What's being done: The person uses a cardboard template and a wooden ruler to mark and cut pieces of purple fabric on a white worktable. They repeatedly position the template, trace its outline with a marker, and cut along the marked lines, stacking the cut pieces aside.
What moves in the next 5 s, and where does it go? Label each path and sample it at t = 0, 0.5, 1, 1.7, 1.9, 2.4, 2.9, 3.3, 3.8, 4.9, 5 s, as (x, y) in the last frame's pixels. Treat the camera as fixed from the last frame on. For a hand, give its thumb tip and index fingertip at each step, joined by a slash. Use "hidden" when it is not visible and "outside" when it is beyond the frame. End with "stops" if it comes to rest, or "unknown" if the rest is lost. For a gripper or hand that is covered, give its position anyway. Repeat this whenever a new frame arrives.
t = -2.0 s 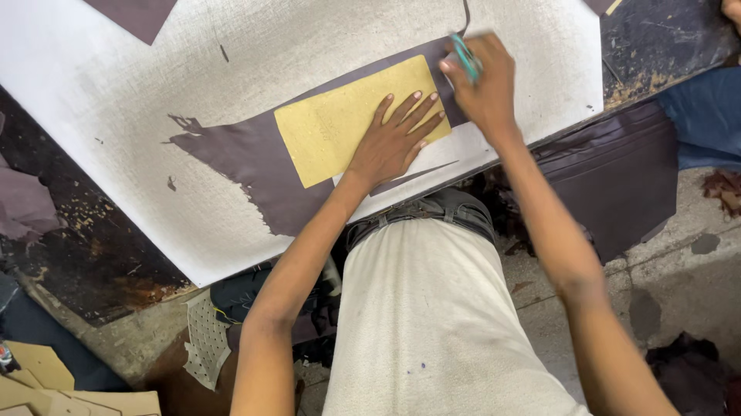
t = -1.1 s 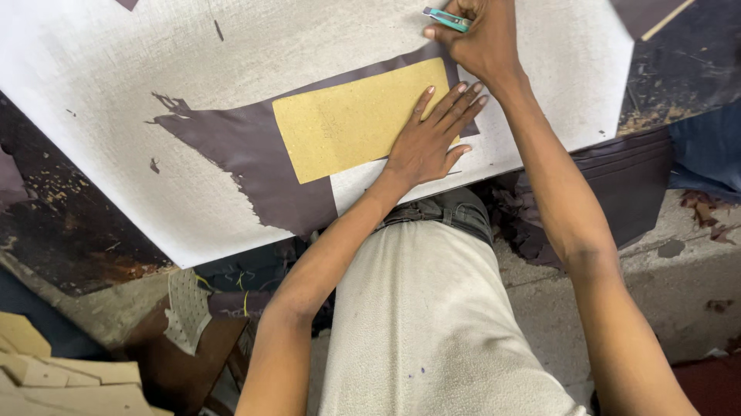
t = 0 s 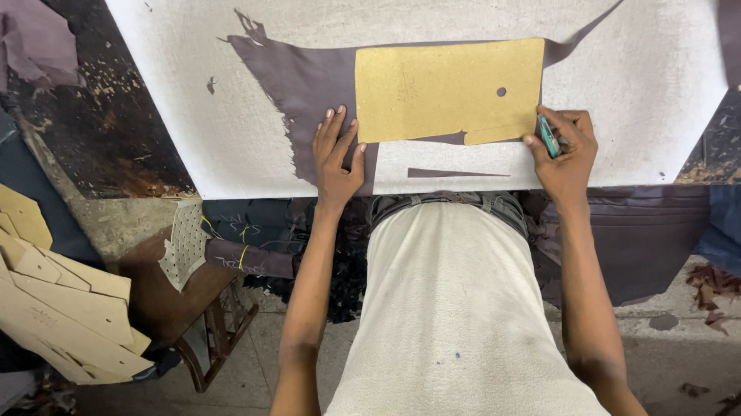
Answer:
teal craft knife: (548, 136) (548, 135) (547, 136) (549, 139) (550, 137) (546, 135) (542, 133) (534, 129) (533, 130) (525, 87) (523, 144)
left hand: (362, 144)/(358, 121) (361, 141)/(356, 120) (349, 128)/(346, 108) (343, 41)/(335, 41) (344, 41)/(336, 40) (356, 55)/(350, 49) (364, 74)/(361, 48) (355, 70)/(354, 48) (354, 72)/(352, 50) (475, 118)/(507, 55) (497, 129)/(509, 57)
right hand: (526, 138)/(537, 108) (525, 137)/(539, 108) (523, 139)/(538, 110) (525, 141)/(539, 113) (526, 140)/(539, 112) (523, 138)/(538, 111) (518, 136)/(532, 106) (507, 131)/(524, 104) (506, 133)/(521, 107) (516, 108)/(527, 87) (519, 151)/(527, 133)

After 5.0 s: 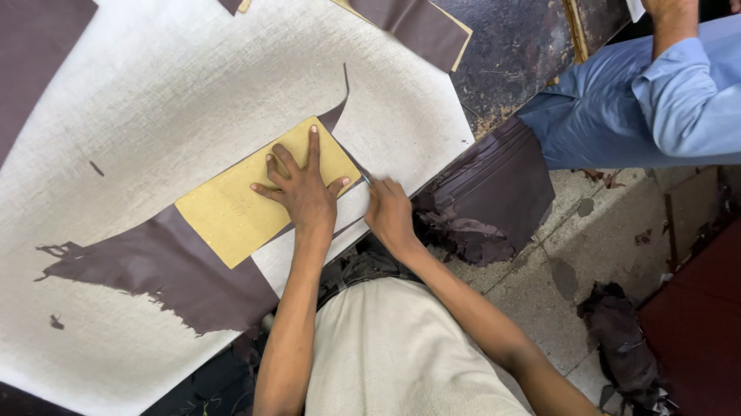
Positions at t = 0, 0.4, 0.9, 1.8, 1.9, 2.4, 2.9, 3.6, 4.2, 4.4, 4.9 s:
teal craft knife: (370, 183) (350, 112) (385, 169) (212, 205) (209, 207) (268, 280) (311, 232) (368, 169) (337, 206) (344, 203) (364, 193)
left hand: (348, 182)/(314, 132) (349, 177)/(311, 125) (342, 176)/(307, 129) (270, 176)/(253, 156) (273, 177)/(256, 157) (286, 178)/(277, 155) (253, 181)/(265, 134) (253, 204)/(255, 141) (253, 192)/(256, 145) (238, 212)/(249, 150) (273, 221)/(241, 149)
right hand: (372, 189)/(367, 173) (361, 126)/(355, 117) (399, 177)/(393, 170) (203, 206)/(202, 190) (201, 207)/(199, 193) (262, 272)/(255, 262) (275, 271)/(263, 264) (354, 190)/(332, 190) (344, 216)/(332, 200) (346, 223)/(339, 205) (382, 199)/(359, 190)

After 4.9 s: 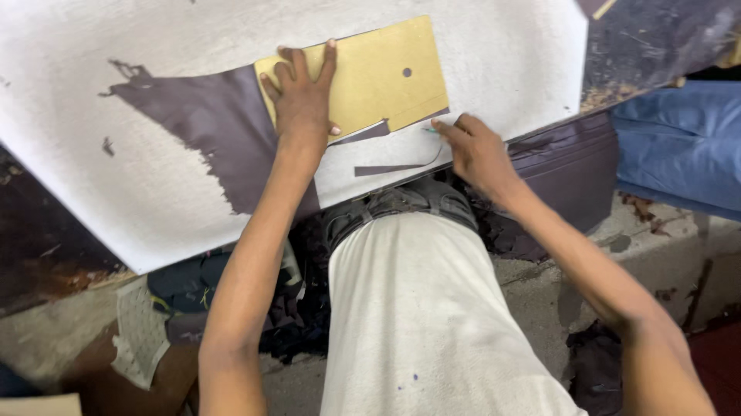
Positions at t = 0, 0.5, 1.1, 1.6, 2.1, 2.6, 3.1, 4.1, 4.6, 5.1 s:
teal craft knife: (438, 129) (447, 114) (470, 90) (454, 52) (444, 63) (490, 112) (488, 114) outside (445, 46) (373, 129)
wide yellow cardboard template: (353, 82) (353, 82) (331, 58) outside hidden hidden hidden hidden hidden outside
notched purple leather panel: outside outside outside outside outside outside (353, 86) outside outside hidden
notched purple leather panel: hidden hidden (363, 85) (363, 85) (353, 77) (408, 81) (430, 83) outside outside hidden
thin wedge-shaped leather scrap: (387, 169) (387, 169) (387, 169) (387, 169) (387, 169) (387, 169) (387, 169) (387, 169) (381, 163) (274, 245)
left hand: (334, 130)/(331, 37) (327, 135)/(329, 43) (284, 100)/(262, 80) outside outside (275, 4)/(277, 2) (410, 110)/(412, 64) outside (370, 140)/(367, 103) (269, 239)/(251, 237)
right hand: (454, 142)/(434, 124) (421, 140)/(392, 126) (491, 102)/(474, 83) (456, 69)/(462, 70) (427, 66)/(442, 70) (478, 83)/(481, 76) (494, 78)/(471, 86) outside (437, 60)/(435, 45) (363, 137)/(364, 130)

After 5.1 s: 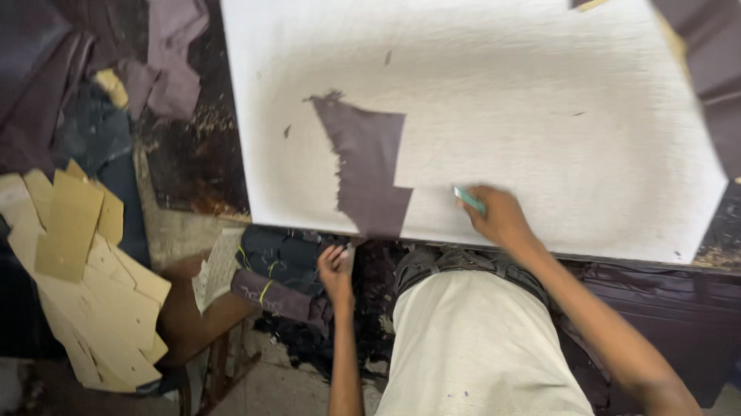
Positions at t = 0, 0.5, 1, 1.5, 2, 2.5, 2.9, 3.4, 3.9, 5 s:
teal craft knife: (471, 201) (393, 121) (647, 183) (652, 182) (519, 230) (499, 236) outside outside outside (578, 189)
long tan strip template: (740, 97) (740, 97) (740, 97) (740, 97) (740, 97) (740, 97) (740, 97) outside (718, 132) (432, 189)
ragged purple leather hide: (370, 168) (371, 192) (435, 168) (472, 164) (503, 175) (486, 187) stops
rectangular purple leather strip: (709, 64) (709, 64) (709, 64) (709, 64) (709, 64) (709, 64) (709, 64) (739, 124) (692, 144) hidden
left hand: (345, 250)/(332, 242) (373, 258)/(371, 258) (329, 149)/(340, 132) (331, 176)/(305, 161) (356, 178)/(348, 173) (343, 186)/(331, 177) (396, 210)/(396, 193) (593, 233)/(595, 181) (432, 200)/(433, 169) (370, 200)/(366, 179)
right hand: (459, 204)/(463, 199) (387, 131)/(397, 116) (621, 170)/(627, 166) (619, 180)/(640, 171) (497, 225)/(503, 228) (480, 238)/(485, 245) outside outside outside (556, 182)/(560, 176)

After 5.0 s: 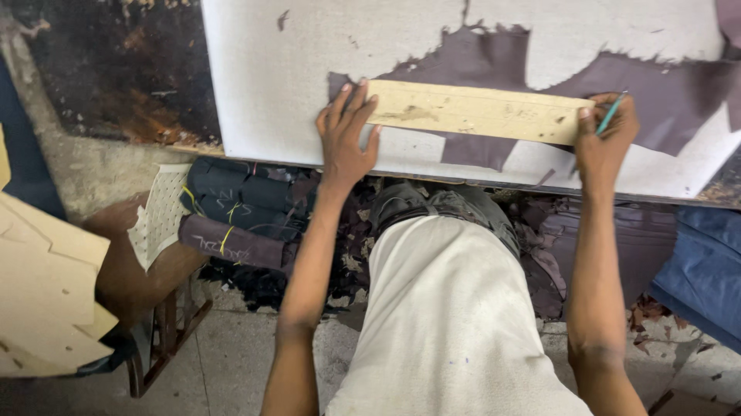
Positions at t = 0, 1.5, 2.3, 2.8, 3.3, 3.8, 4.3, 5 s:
teal craft knife: (608, 118) (563, 154) (495, 175) (504, 152) (434, 119) (547, 148) (559, 157) (446, 98)
left hand: (377, 126)/(375, 98) (358, 125)/(354, 102) (498, 135)/(525, 114) (423, 101)/(435, 73) (344, 86)/(342, 91) (366, 126)/(358, 92) (364, 129)/(358, 99) (433, 166)/(418, 124)
right hand: (584, 110)/(590, 103) (550, 145)/(557, 138) (487, 165)/(488, 187) (486, 143)/(491, 137) (411, 122)/(430, 112) (536, 135)/(535, 133) (535, 148)/(554, 138) (397, 107)/(386, 74)

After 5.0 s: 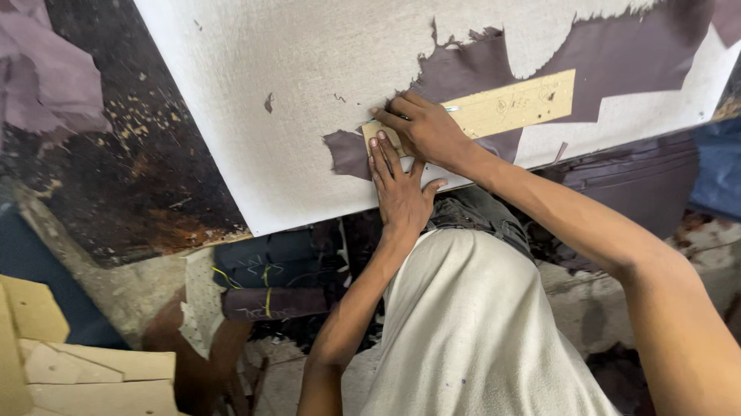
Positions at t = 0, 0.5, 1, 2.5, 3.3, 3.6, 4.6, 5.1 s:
teal craft knife: (440, 111) (560, 88) (582, 77) hidden (458, 152) (622, 115) (530, 81) (515, 86)
long tan strip template: (475, 114) (475, 114) (475, 114) (475, 114) (475, 114) (475, 114) outside outside
left hand: (447, 176)/(418, 141) (440, 175)/(423, 133) (511, 124)/(538, 82) (420, 125)/(461, 108) (441, 119)/(478, 103) (419, 133)/(467, 104) outside outside
right hand: (395, 134)/(376, 109) (527, 107)/(513, 90) (577, 86)/(569, 66) (368, 176)/(371, 147) (416, 173)/(404, 159) (580, 140)/(556, 111) (528, 98)/(536, 80) (526, 112)/(528, 86)

